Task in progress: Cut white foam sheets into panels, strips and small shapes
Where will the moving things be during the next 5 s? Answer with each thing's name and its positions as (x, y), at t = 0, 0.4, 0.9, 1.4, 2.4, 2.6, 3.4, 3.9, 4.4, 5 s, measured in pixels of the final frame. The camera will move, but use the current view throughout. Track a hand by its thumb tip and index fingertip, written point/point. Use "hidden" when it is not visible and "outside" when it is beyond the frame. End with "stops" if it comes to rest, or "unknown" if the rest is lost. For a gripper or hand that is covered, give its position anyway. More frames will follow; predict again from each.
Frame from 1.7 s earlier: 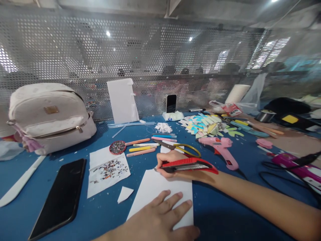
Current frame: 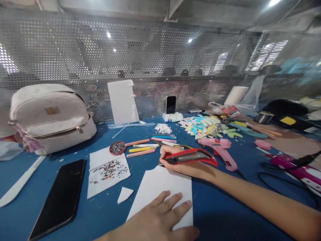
red utility knife: (188, 157) (188, 167) (192, 173) (198, 180) (180, 164) (173, 163) (181, 185) (188, 179) (177, 167) (179, 177)
left hand: outside/(197, 228) outside/(197, 228) (186, 239)/(197, 226) (183, 240)/(197, 227) outside/(196, 228) outside/(196, 227) outside/(197, 229) outside/(198, 231) stops
right hand: (163, 161)/(164, 162) (163, 163)/(166, 164) (166, 167)/(168, 168) (170, 172)/(172, 173) (154, 166)/(156, 167) (149, 165)/(151, 168) (156, 175)/(158, 176) (157, 172)/(159, 174) (150, 166)/(152, 168) (155, 173)/(156, 175)

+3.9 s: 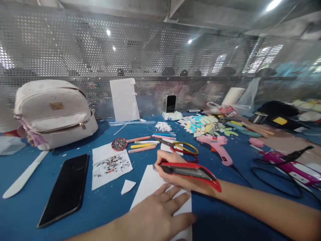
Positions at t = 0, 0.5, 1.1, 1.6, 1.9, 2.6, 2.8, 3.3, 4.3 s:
red utility knife: (188, 171) (178, 161) (180, 169) (184, 174) (184, 176) (195, 152) (191, 166) (190, 173) (190, 169)
large white foam sheet: (156, 187) (156, 187) (156, 187) (156, 187) (156, 187) (156, 187) (171, 193) (176, 199) (177, 195)
left hand: outside/(197, 217) outside/(194, 214) outside/(195, 215) (189, 240)/(196, 216) outside/(195, 215) (187, 231)/(193, 212) (165, 183)/(163, 182) (159, 183)/(153, 173) (165, 171)/(150, 171)
right hand: (159, 166)/(160, 167) (153, 160)/(154, 162) (157, 167)/(158, 168) (157, 168)/(160, 168) (157, 169)/(160, 170) (159, 149)/(160, 150) (161, 149)/(160, 153) (164, 153)/(162, 155) (165, 155)/(165, 149)

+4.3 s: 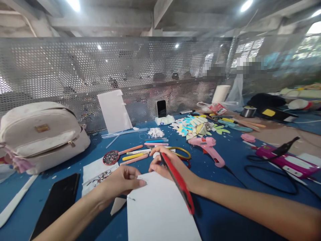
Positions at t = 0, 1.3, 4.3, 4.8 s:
red utility knife: (177, 178) (188, 157) (174, 226) (172, 219)
left hand: (150, 184)/(138, 184) (143, 183)/(133, 182) unknown
right hand: (151, 166)/(151, 159) (155, 166)/(156, 163) (159, 218)/(163, 222) (167, 218)/(169, 208)

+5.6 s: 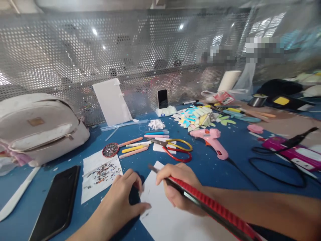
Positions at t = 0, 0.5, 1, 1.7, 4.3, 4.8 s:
red utility knife: (203, 203) (220, 185) (211, 176) (218, 175) hidden hidden
large white foam sheet: (173, 218) (187, 217) (186, 222) (184, 215) hidden hidden
small white foam cutout: hidden hidden hidden (138, 196) (145, 192) (145, 192)
left hand: (146, 204)/(140, 193) (151, 220)/(146, 182) (148, 207)/(139, 195) (143, 197)/(140, 194) (142, 196)/(152, 185) (142, 196)/(151, 184)
right hand: (162, 186)/(158, 186) (186, 180)/(186, 169) (178, 179)/(183, 165) (177, 173)/(186, 161) unknown

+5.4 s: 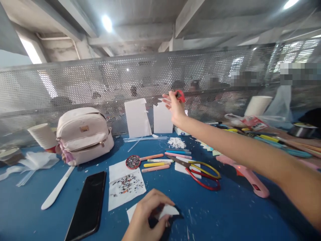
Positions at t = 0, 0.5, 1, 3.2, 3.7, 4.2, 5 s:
red utility knife: (180, 96) (290, 182) (253, 210) (216, 227) (218, 224) (233, 227) outside
small white foam cutout: (168, 212) (175, 214) (178, 214) hidden (179, 211) (180, 215) (180, 215)
left hand: (169, 217)/(176, 206) (176, 211)/(181, 205) (169, 233)/(180, 194) unknown
right hand: (171, 90)/(167, 92) (227, 166)/(210, 173) (205, 201)/(210, 215) (202, 232)/(205, 232) (200, 227)/(200, 223) (202, 226)/(196, 218) outside

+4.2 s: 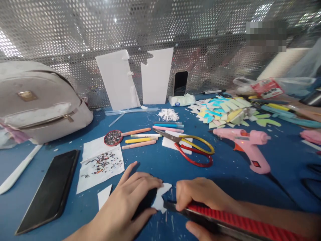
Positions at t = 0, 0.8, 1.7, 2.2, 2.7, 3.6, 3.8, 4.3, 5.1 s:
red utility knife: (231, 224) (191, 237) (195, 237) outside outside (248, 240) (255, 219) (252, 203) (255, 221)
small white foam cutout: (161, 197) (157, 199) (159, 199) (165, 206) (167, 212) (161, 203) (157, 199) (159, 200) (175, 227)
tiny white foam scrap: hidden hidden hidden hidden hidden (166, 217) (168, 209) (166, 193) (160, 191)
left hand: (154, 203)/(163, 186) (149, 202)/(165, 183) (151, 201)/(165, 182) (150, 201)/(165, 183) (150, 201)/(165, 184) (153, 203)/(161, 182) (152, 203)/(155, 179) (146, 196)/(156, 179) (157, 193)/(161, 199)
right hand: (185, 216)/(180, 207) (176, 232)/(178, 234) (179, 229)/(183, 235) (185, 226)/(189, 233) unknown

